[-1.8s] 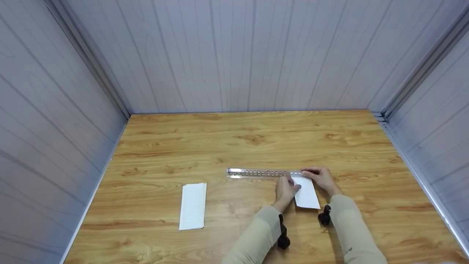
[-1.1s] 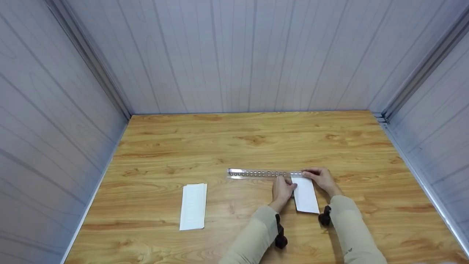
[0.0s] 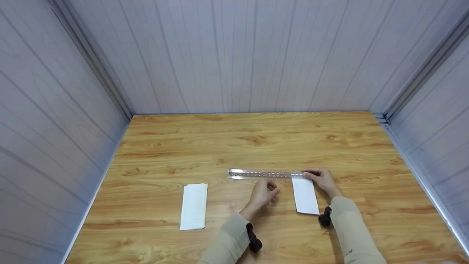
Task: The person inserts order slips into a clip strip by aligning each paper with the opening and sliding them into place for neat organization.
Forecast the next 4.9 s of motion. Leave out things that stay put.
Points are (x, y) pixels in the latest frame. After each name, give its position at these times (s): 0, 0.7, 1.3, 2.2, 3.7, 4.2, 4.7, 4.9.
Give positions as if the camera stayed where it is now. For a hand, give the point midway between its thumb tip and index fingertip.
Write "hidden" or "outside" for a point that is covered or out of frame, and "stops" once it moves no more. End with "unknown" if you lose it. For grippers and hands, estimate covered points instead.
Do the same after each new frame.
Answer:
left hand: (275, 188) (249, 187) (228, 188) (200, 192) (192, 199) stops

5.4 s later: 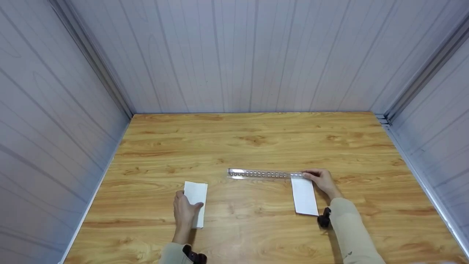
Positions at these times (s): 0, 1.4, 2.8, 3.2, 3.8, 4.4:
white paper order slip: (195, 203) (205, 201) (231, 197) (234, 196) stops
left hand: (190, 197) (200, 190) (227, 188) (230, 187) stops

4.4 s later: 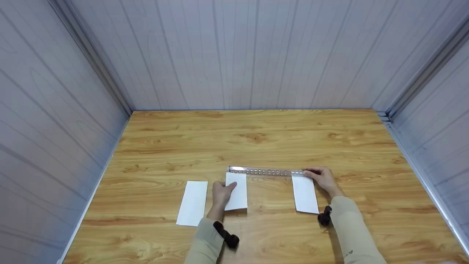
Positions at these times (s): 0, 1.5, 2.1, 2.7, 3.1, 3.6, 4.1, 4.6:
white paper order slip: (236, 191) (237, 188) (238, 187) (239, 186) (240, 186) (241, 186) stops
left hand: (232, 184) (233, 181) (234, 180) (234, 179) (236, 179) (236, 179) (238, 179) (240, 176)

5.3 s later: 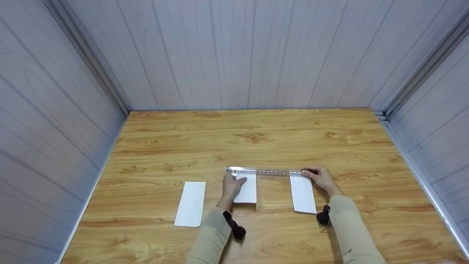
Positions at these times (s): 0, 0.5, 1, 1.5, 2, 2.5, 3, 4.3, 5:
white paper order slip: (245, 186) (248, 186) (250, 186) (253, 186) (254, 186) stops
left hand: (240, 176) (242, 177) (244, 178) (245, 178) (247, 177) (247, 178) (247, 178) (249, 179) (253, 181)

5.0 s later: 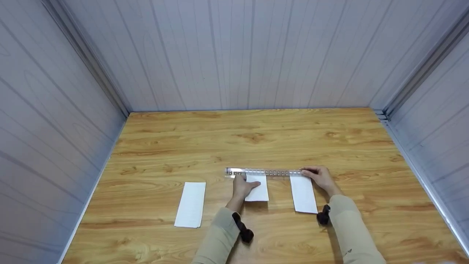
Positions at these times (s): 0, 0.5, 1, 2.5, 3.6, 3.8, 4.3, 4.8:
white paper order slip: (256, 186) (260, 186) (262, 187) (269, 188) (274, 189) (276, 189) (278, 189) (280, 188)
left hand: (252, 181) (257, 181) (257, 180) (265, 180) (269, 179) (270, 179) (273, 180) (275, 179)

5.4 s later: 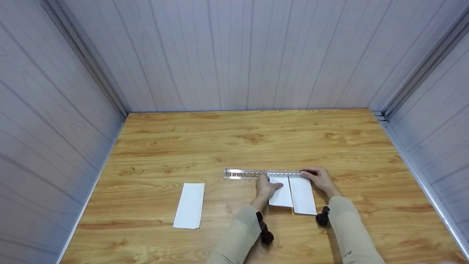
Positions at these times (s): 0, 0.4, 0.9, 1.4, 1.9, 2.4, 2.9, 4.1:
left hand: (275, 181) (276, 181) (275, 182) (275, 181) (273, 180) (266, 185) (255, 186) (215, 187)

